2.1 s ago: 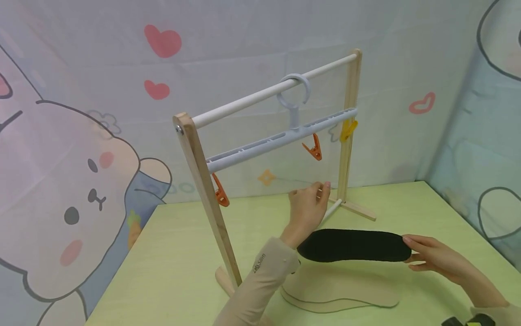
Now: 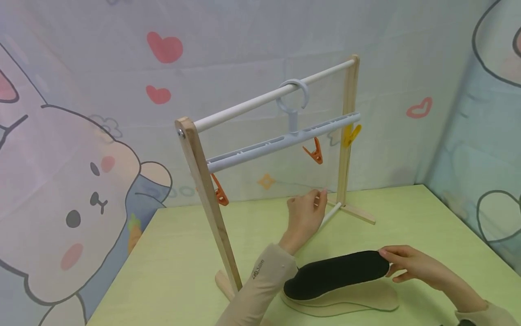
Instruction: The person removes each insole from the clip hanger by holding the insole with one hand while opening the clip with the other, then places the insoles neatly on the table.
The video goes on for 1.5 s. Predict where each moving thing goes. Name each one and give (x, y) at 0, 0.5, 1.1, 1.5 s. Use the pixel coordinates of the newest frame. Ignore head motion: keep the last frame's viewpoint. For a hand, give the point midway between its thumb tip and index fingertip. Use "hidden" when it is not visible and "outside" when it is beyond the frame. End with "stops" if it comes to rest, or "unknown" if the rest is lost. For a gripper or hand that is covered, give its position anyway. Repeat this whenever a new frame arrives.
left hand: (320, 195) (317, 203) (316, 208) (316, 208)
right hand: (372, 246) (372, 247) (373, 252) (375, 259)

